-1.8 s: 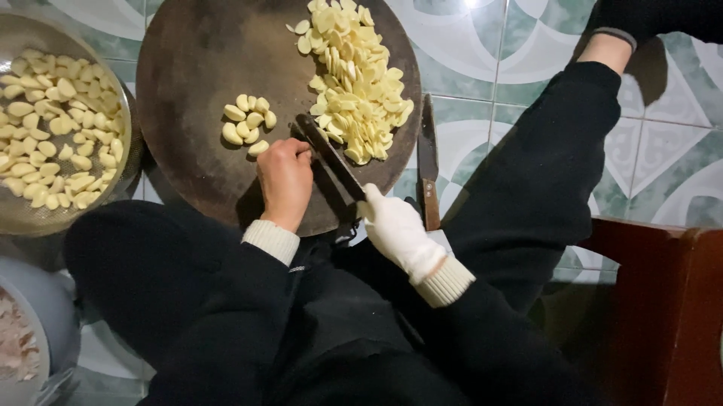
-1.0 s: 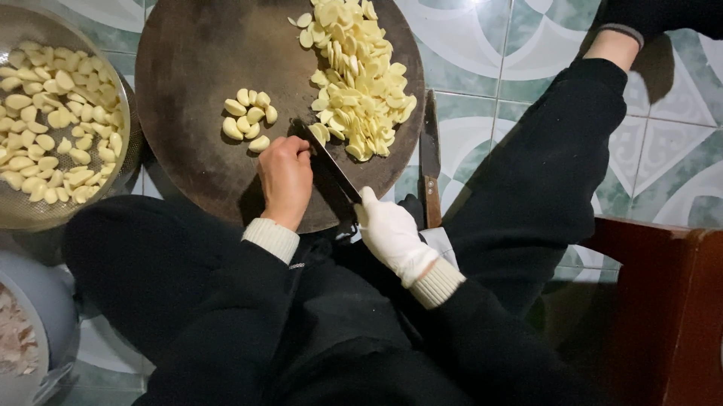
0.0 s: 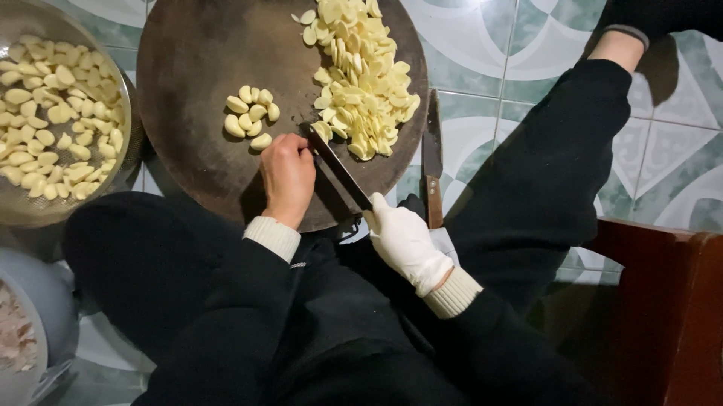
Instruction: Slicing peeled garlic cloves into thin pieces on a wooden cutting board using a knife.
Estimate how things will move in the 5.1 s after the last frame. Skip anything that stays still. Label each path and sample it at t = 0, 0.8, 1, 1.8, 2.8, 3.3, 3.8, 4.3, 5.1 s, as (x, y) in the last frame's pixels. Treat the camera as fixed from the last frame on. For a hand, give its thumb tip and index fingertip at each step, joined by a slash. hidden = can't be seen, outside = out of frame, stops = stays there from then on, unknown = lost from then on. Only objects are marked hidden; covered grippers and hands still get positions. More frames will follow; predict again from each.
long dark kitchen knife: (343, 175) (351, 167) (347, 174) (345, 173) (335, 168) (334, 169) (337, 173) (346, 178) (336, 195)
peeled garlic clove: (261, 141) (267, 146) (298, 145) (314, 148) (312, 150) (310, 150) hidden hidden hidden
left hand: (306, 150)/(307, 146) (274, 154)/(268, 146) (302, 150)/(298, 143) (304, 153)/(308, 141) (305, 149)/(309, 142) (306, 150)/(310, 145) (307, 150)/(310, 145) (304, 151)/(308, 145) (273, 122)/(271, 111)

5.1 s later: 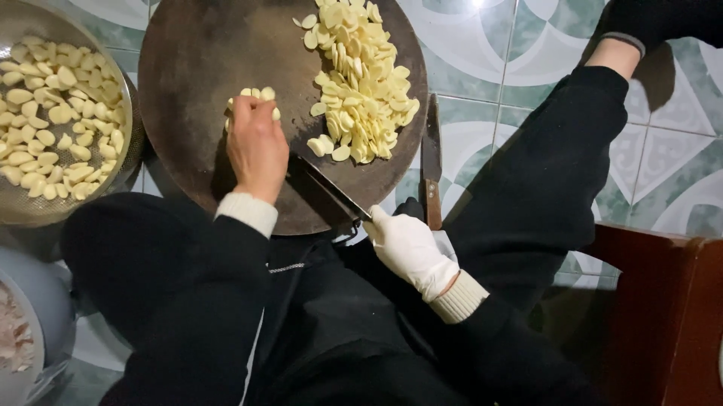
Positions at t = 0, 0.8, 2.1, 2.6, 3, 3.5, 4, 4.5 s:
long dark kitchen knife: (338, 194) (341, 181) (342, 181) (341, 178) (333, 169) (333, 170) (348, 173) (342, 180)
peeled garlic clove: (276, 114) (308, 151) (309, 153) (309, 152) hidden hidden hidden hidden
peeled garlic clove: (258, 115) (258, 115) (258, 115) (258, 115) (258, 115) (258, 115) (290, 143) (307, 152)
left hand: (276, 121)/(275, 110) (303, 154)/(305, 146) (301, 154)/(304, 150) (304, 157)/(304, 152) (303, 155)/(304, 150) (300, 155)/(302, 150) (291, 145)/(283, 138) (303, 160)/(302, 148)
right hand: (368, 224)/(374, 221) (369, 224)/(372, 216) (372, 220)/(378, 218) (371, 217)/(377, 214) (363, 215)/(369, 204) (356, 211)/(367, 205) (371, 214)/(380, 211) (363, 221)/(373, 221)

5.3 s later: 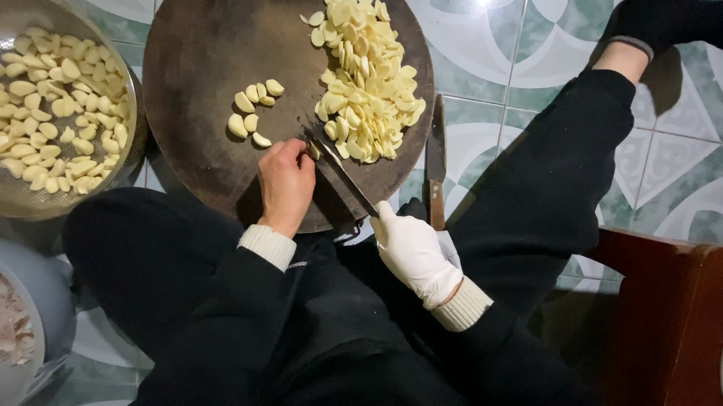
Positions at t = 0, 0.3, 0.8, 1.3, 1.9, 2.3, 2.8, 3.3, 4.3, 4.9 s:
long dark kitchen knife: (348, 180) (340, 168) (338, 165) (335, 170) (336, 167) (342, 175) (341, 188) (348, 177) stops
peeled garlic clove: (251, 122) (251, 122) (251, 122) (251, 122) (251, 122) (251, 122) (252, 121) (303, 146) (310, 149) (314, 149)
left hand: (305, 157)/(307, 147) (305, 155)/(309, 149) (306, 154)/(308, 150) (302, 152)/(307, 146) (302, 153)/(306, 149) (302, 152)/(305, 146) (259, 136)/(258, 124) (307, 156)/(305, 142) stops
right hand: (374, 221)/(380, 216) (367, 213)/(376, 208) (365, 212)/(374, 207) (361, 212)/(371, 205) (366, 217)/(370, 211) (366, 218)/(377, 214) (367, 222)/(376, 219) (372, 217)/(379, 217) stops

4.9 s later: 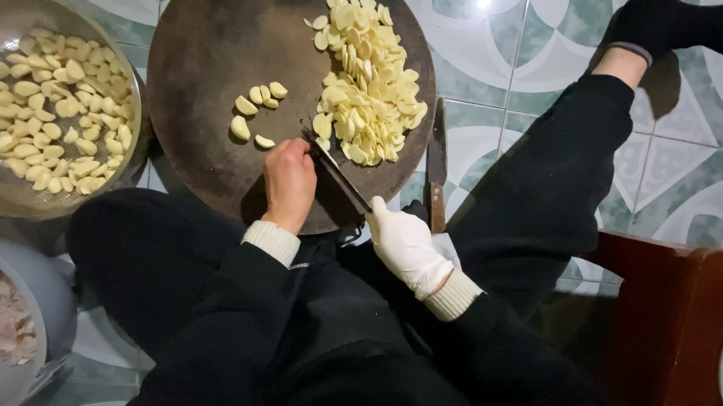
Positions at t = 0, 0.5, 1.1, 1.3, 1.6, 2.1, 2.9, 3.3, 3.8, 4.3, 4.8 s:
peeled garlic clove: (278, 89) (278, 89) (278, 89) (278, 89) (278, 89) (278, 89) (278, 89) (278, 89) (278, 89) (278, 89) (293, 117)
left hand: (306, 154)/(310, 147) (310, 155)/(311, 153) (321, 160)/(317, 149) (315, 159)/(317, 153) (311, 157)/(315, 153) (311, 159)/(315, 153) (309, 157)/(313, 153) (311, 156)/(314, 153) (314, 154)/(315, 151) (313, 156)/(315, 151) (284, 106)/(286, 97)

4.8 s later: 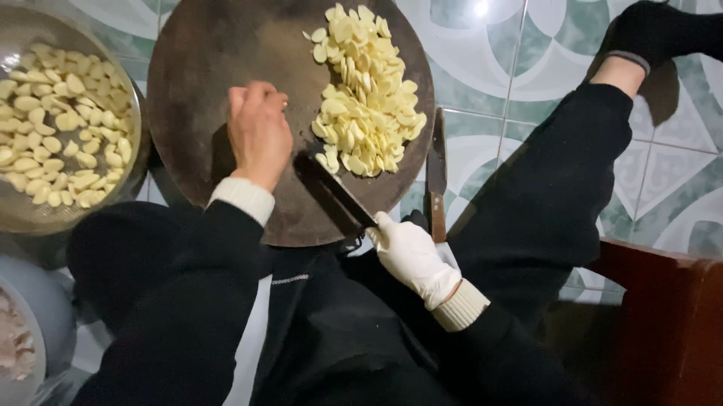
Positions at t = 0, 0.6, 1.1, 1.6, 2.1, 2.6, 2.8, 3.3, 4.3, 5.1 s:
long dark kitchen knife: (343, 196) (341, 187) (346, 189) (341, 178) (338, 178) (334, 174) (341, 185) (334, 179) (343, 188) (342, 177)
peeled garlic clove: (292, 125) (311, 159) (311, 160) (313, 159) (312, 159) hidden hidden hidden hidden hidden
peeled garlic clove: (263, 150) (263, 150) (263, 150) (263, 150) (263, 150) (263, 150) (263, 150) (263, 150) (311, 162) (311, 161)
left hand: (282, 111)/(284, 102) (309, 163)/(309, 155) (304, 163)/(309, 157) stops
right hand: (373, 232)/(379, 228) (366, 229)/(374, 225) (376, 231)/(380, 225) (368, 225)/(376, 221) (364, 223)/(372, 218) (360, 220)/(367, 212) (369, 229)/(377, 224) (359, 222)/(367, 217) (366, 228)/(374, 224) (364, 222)/(372, 218)

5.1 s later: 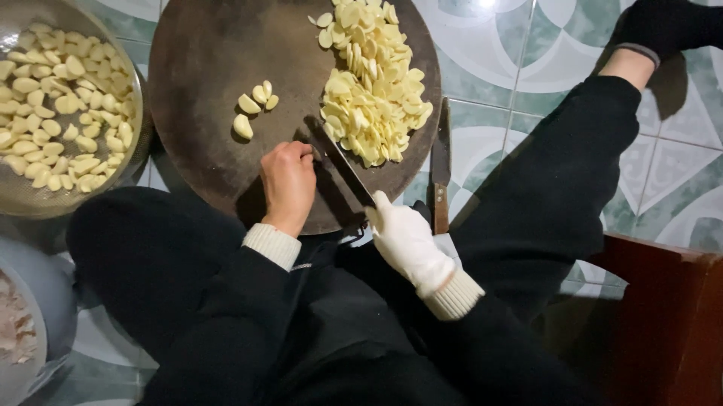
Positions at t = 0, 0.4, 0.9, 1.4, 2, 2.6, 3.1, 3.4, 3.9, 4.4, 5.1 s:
long dark kitchen knife: (346, 170) (335, 169) (343, 178) (339, 192) (349, 177) (347, 177) (344, 178) (344, 179) (338, 167) stops
peeled garlic clove: (272, 101) (272, 101) (272, 101) (274, 107) (293, 137) (305, 145) (310, 143) (311, 144) (311, 147) hidden hidden
left hand: (305, 155)/(310, 150) (306, 155)/(309, 149) (305, 154)/(307, 150) (277, 119)/(278, 108) (293, 141)/(290, 135) (306, 151)/(304, 144) (304, 145)/(307, 141) stops

